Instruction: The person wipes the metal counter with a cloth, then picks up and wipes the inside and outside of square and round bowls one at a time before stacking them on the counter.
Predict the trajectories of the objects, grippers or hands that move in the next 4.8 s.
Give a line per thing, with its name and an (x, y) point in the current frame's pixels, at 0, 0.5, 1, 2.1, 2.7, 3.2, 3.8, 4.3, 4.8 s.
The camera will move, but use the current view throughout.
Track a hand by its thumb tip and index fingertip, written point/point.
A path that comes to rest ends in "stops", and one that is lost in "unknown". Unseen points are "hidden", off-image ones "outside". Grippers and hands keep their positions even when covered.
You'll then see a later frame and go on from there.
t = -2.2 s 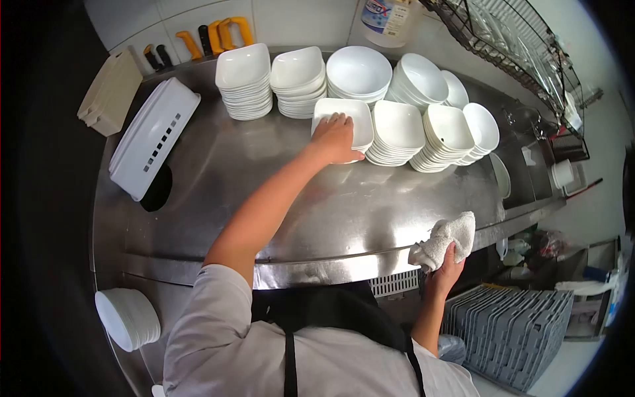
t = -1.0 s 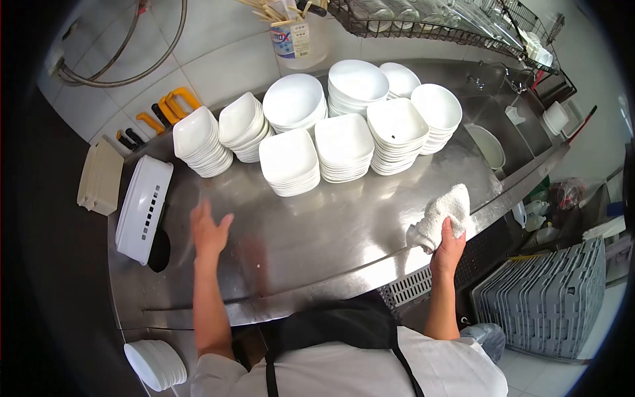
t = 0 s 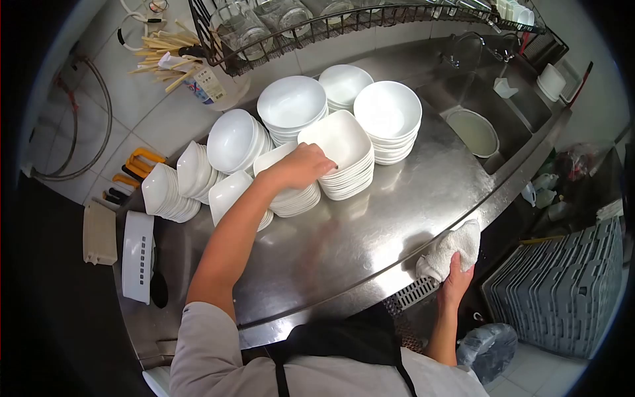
white terry towel: (449, 249) (453, 246) (451, 248) (414, 350) (437, 394) (451, 389) (440, 373) (395, 349) (392, 307)
frayed white rag: hidden hidden hidden hidden hidden (322, 346) (298, 321) (265, 266) (183, 294)
left hand: (329, 169)/(333, 168) (333, 165)/(334, 163) (312, 191)/(310, 187) (300, 349)/(293, 344) (293, 311)/(294, 308) (330, 350)/(332, 345) (324, 322)/(305, 308) (282, 267)/(266, 247) (185, 285)/(173, 285)
right hand: (458, 253)/(464, 244) (461, 249)/(466, 240) (460, 251)/(461, 241) (418, 359)/(428, 342) outside/(451, 387) (458, 393)/(462, 380) (447, 378)/(453, 363) (398, 355)/(406, 340) (396, 311)/(406, 296)

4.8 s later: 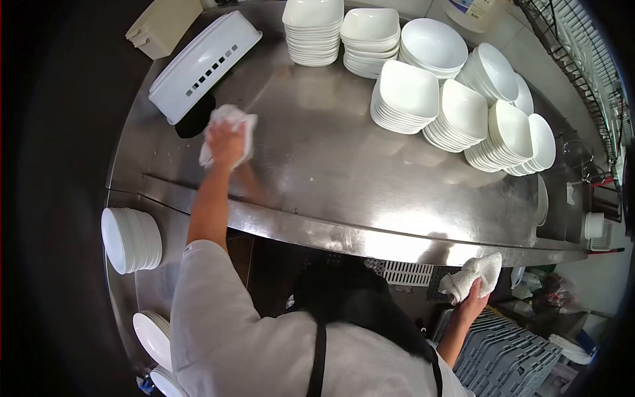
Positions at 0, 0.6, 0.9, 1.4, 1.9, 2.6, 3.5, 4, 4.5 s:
white terry towel: (472, 276) (473, 259) (468, 259) (454, 267) (456, 291) (473, 279) (464, 289) (461, 290) (453, 310)
frayed white rag: (229, 136) (323, 144) (311, 179) (191, 151) (177, 156) (170, 167) (424, 200) (224, 142) (377, 173)
left hand: (243, 128)/(223, 119) (336, 151)/(334, 151) (326, 199)/(326, 172) (201, 152)/(192, 138) (184, 166)/(181, 164) (179, 164)/(171, 163) (435, 225)/(438, 196) (238, 144)/(220, 135) (372, 199)/(392, 182)
right hand: (480, 281)/(484, 273) (484, 263)/(481, 253) (480, 261)/(478, 253) (463, 269)/(466, 260) (466, 294)/(469, 287) (481, 281)/(482, 274) (471, 293)/(473, 288) (467, 294)/(469, 288) (458, 313)/(461, 309)

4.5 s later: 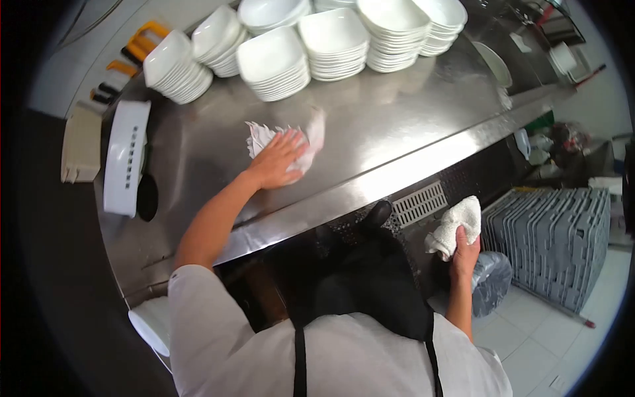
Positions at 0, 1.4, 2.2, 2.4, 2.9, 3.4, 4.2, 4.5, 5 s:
white terry towel: (455, 225) (499, 220) (444, 233) (441, 241) (458, 261) (465, 260) (458, 264) (448, 260) (423, 217)
frayed white rag: (287, 146) (476, 119) (194, 269) (231, 279) (294, 233) (289, 228) (292, 233) stops
left hand: (299, 171)/(306, 144) (482, 135)/(486, 130) (202, 276)/(193, 270) (235, 282)/(227, 277) (313, 220)/(308, 209) (292, 214)/(287, 209) (294, 251)/(270, 251) (331, 300)/(329, 300) (319, 303)/(329, 299)
right hand: (461, 227)/(466, 220) (503, 221)/(505, 221) (450, 234)/(450, 224) (449, 242)/(450, 230) (466, 261)/(468, 248) (472, 261)/(474, 249) (465, 266)/(468, 253) (454, 262)/(458, 250) (430, 216)/(436, 198)

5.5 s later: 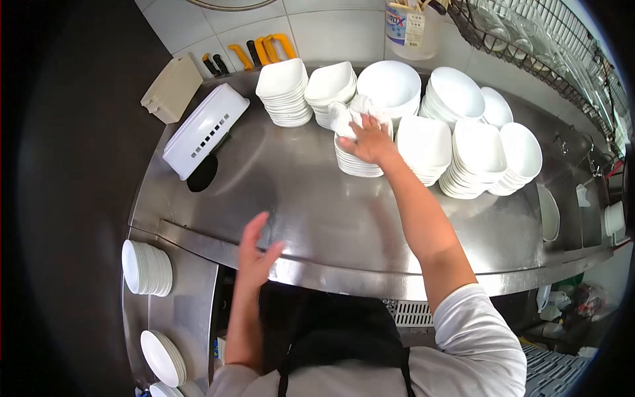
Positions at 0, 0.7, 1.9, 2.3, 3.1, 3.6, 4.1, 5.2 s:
white terry towel: (356, 118) (356, 122) (350, 144) (362, 151) (447, 170) (337, 188) (374, 132) (343, 163)
white square bowl: (363, 132) (363, 134) (366, 158) (354, 159) (373, 159) (314, 123) (260, 174) (257, 173)
white square bowl: hidden hidden hidden hidden (305, 143) (305, 143) (305, 143) (321, 148)
stack of white square bowls: (361, 157) (362, 156) (356, 178) (350, 180) stops
left hand: (283, 246)/(263, 214) (350, 146)/(339, 126) (317, 144)/(329, 135) (327, 157)/(327, 145) (360, 180)/(370, 174) (332, 163)/(334, 148) (277, 193)/(275, 186) (363, 199)/(321, 154)
right hand: (340, 142)/(353, 122) (350, 139)/(362, 124) (334, 166)/(346, 153) (348, 161)/(362, 164) (454, 189)/(450, 158) (350, 152)/(339, 148) (364, 152)/(383, 132) (346, 154)/(353, 162)

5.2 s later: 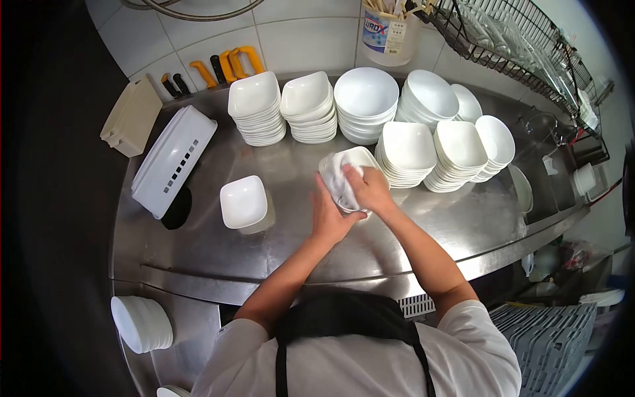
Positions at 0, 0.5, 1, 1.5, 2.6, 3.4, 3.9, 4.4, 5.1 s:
white terry towel: (340, 180) (395, 158) (359, 140) (354, 137) (345, 143) (330, 169) (342, 171) (341, 158) (451, 147)
white square bowl: (351, 177) (359, 179) (401, 197) (348, 171) (242, 199) stops
white square bowl: hidden hidden hidden hidden (349, 186) (358, 175) (371, 173) (362, 175) (374, 174)
left hand: (364, 212)/(315, 174) (360, 215)/(353, 186) (361, 191)/(374, 178) (329, 209)/(335, 190) (327, 216)/(295, 182) (357, 211)/(318, 174) (319, 156)/(343, 149) (351, 206)/(321, 175) (366, 193)/(366, 192)
right hand: (344, 171)/(348, 177) (429, 146)/(404, 139) (377, 154)/(382, 133) (354, 134)/(333, 132) (344, 166)/(352, 144) (339, 188)/(348, 181) (331, 197)/(341, 156) (330, 183)/(342, 159) (451, 157)/(454, 143)

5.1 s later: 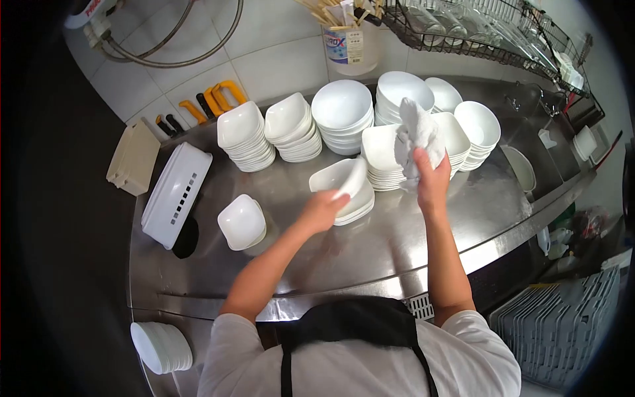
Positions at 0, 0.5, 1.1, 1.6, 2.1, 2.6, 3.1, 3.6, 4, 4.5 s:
white terry towel: (418, 139) (326, 165) (331, 204) (399, 182) (416, 184) (325, 146) (307, 141) (312, 122) (282, 149) (338, 184)
white square bowl: (352, 180) (299, 156) (240, 206) (238, 217) (239, 221) (239, 221) (239, 221) (239, 221) (239, 221) hidden
white square bowl: (333, 181) (333, 181) (333, 181) (333, 181) (339, 184) (321, 149) (323, 143) (325, 187) (319, 216) (227, 211)
left hand: (349, 199)/(351, 198) (320, 191)/(328, 185) (257, 229)/(255, 220) (254, 239)/(243, 221) (315, 170)/(310, 160) (302, 151)/(302, 134) (289, 143)/(289, 127) (314, 164)/(312, 160) (311, 181)/(304, 170) (209, 203)/(204, 211)
right hand: (418, 148)/(422, 134) (322, 185)/(330, 163) (349, 186)/(339, 190) (423, 166)/(409, 159) (434, 173)/(424, 166) (333, 170)/(326, 147) (312, 163)/(311, 141) (332, 146)/(330, 131) (306, 164)/(301, 151) (347, 177)/(337, 170)

